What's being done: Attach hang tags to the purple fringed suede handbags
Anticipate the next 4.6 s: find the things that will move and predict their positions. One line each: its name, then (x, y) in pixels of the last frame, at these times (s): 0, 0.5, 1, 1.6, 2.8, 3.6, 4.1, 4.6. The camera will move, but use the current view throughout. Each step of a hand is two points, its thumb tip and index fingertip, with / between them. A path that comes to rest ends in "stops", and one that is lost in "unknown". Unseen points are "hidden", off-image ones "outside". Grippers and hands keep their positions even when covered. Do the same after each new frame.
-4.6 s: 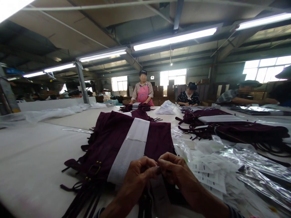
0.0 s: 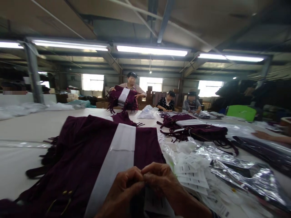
white barcode hang tag: (154, 203) hidden hidden (154, 206) (152, 207) (156, 208) (158, 213) (158, 213)
right hand: (143, 176)/(140, 177) (143, 180)/(142, 176) (144, 171)/(144, 175) (144, 170)/(143, 173) (143, 171)/(144, 175) (144, 173)/(146, 175) (165, 171)/(165, 165) (156, 163)/(158, 171)

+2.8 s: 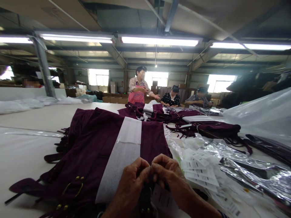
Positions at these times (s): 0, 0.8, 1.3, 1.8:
white barcode hang tag: (161, 199) (164, 200) (166, 204) (166, 204)
left hand: (153, 166)/(150, 176) (153, 170)/(151, 176) (105, 166)/(105, 160) unknown
right hand: (152, 164)/(153, 168) (153, 166)/(155, 168) (174, 165)/(174, 160) (165, 157)/(166, 165)

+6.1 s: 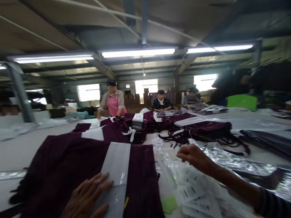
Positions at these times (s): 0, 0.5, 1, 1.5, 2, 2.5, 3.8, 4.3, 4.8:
purple fringed suede handbag with white paper band: hidden (99, 193) (106, 184) (103, 188) (104, 177) stops
right hand: (178, 154)/(180, 159) (148, 167)/(151, 158) (145, 153)/(143, 143) (177, 173)/(176, 174) (210, 183)/(212, 191) (214, 190)/(212, 187) (232, 195)/(232, 198) (248, 211)/(248, 214) outside

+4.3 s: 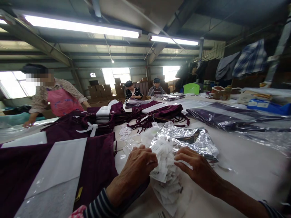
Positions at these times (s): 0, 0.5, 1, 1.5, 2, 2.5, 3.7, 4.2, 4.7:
purple fringed suede handbag with white paper band: (50, 179) (50, 179) (50, 179) (50, 179) (50, 179) (50, 179) (50, 179) (46, 206) (36, 217)
left hand: (158, 163)/(157, 168) (151, 161)/(150, 168) (121, 156)/(119, 165) (124, 186)/(122, 196) unknown
right hand: (176, 163)/(177, 165) (184, 173)/(185, 175) (185, 172)/(192, 181) (183, 175)/(189, 181) outside/(163, 200) outside outside outside (112, 200)/(125, 202)

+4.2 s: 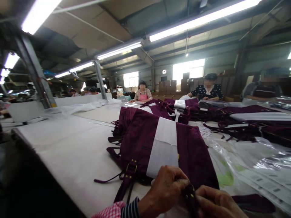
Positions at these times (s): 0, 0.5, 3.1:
purple fringed suede handbag with white paper band: (164, 148) (163, 151) (152, 157)
left hand: (188, 184)/(193, 188) (128, 150)/(129, 143) (125, 170)/(128, 166)
right hand: (195, 193)/(199, 210) (225, 183)/(231, 196) (221, 194)/(235, 212)

